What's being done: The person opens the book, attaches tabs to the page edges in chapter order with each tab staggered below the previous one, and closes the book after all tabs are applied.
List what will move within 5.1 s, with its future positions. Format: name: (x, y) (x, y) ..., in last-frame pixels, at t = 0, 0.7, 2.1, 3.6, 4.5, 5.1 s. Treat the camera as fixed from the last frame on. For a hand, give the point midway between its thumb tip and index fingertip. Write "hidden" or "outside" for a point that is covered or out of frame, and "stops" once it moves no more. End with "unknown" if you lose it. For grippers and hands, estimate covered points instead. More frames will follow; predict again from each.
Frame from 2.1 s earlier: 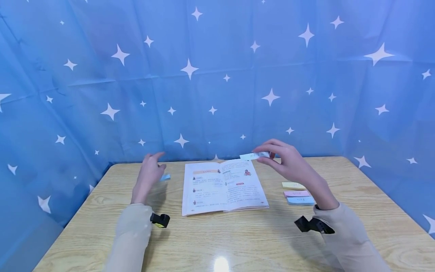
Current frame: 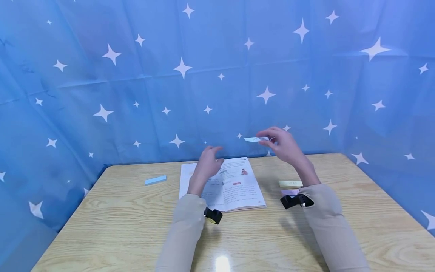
light blue sticky tab: (256, 139) (254, 147) (256, 162) (256, 165) hidden hidden
left hand: (228, 153) (237, 164) (248, 174) (253, 175) stops
right hand: (263, 139) (261, 147) (262, 162) (262, 164) (256, 167) (255, 166)

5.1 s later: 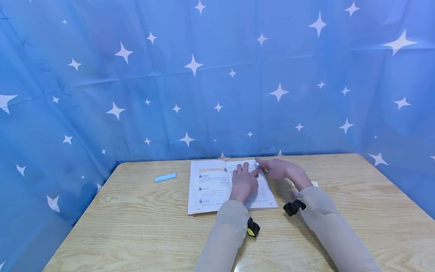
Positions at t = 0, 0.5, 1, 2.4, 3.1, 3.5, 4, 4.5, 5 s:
left hand: (263, 174) (263, 176) (261, 171) (239, 182) (224, 196) (220, 203) stops
right hand: (266, 166) (263, 166) (260, 163) (260, 178) (264, 197) (266, 199) (265, 200) (262, 202) (260, 197)

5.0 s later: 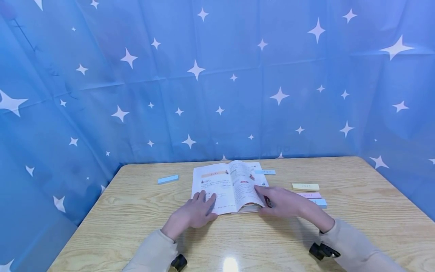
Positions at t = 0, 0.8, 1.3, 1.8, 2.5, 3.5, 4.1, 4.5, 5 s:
light blue sticky tab: (265, 172) (269, 163) (266, 153) (257, 145) (247, 140) (229, 148) (218, 142) (203, 149) (193, 163)
right hand: (261, 198) (267, 195) (265, 184) (266, 178) (257, 175) (242, 178) (238, 192) (239, 199) (237, 205)

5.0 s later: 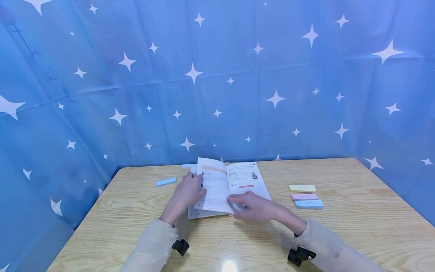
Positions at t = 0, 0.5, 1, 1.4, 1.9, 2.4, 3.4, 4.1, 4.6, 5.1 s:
light blue sticky tab: (190, 165) (188, 174) (185, 179) stops
left hand: (209, 182) (208, 187) (209, 192) (219, 195) (219, 197) unknown
right hand: (235, 207) (235, 214) (235, 215) (235, 215) (232, 202) (231, 179) (226, 173) (227, 183) (230, 196) (233, 210)

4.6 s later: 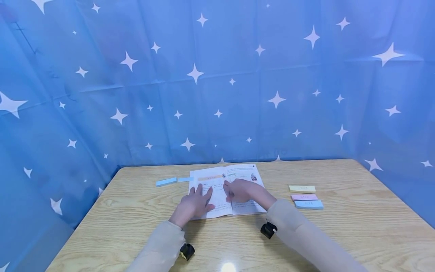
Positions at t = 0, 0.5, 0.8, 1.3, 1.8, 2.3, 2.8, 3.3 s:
right hand: (230, 196) (234, 210) (237, 220) (238, 224) (238, 222) (241, 211) (254, 194) (274, 182)

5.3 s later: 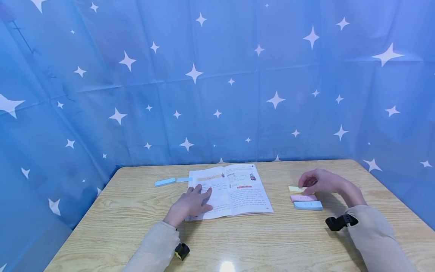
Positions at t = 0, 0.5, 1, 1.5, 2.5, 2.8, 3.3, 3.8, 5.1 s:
yellow sticky tab pad: (302, 190) (302, 189) (301, 189) (301, 187) (287, 176) (278, 177) (265, 182) (252, 190) (244, 191)
right hand: (307, 191) (306, 191) (305, 192) (305, 189) (291, 179) (282, 180) (269, 184) (257, 193) (251, 194)

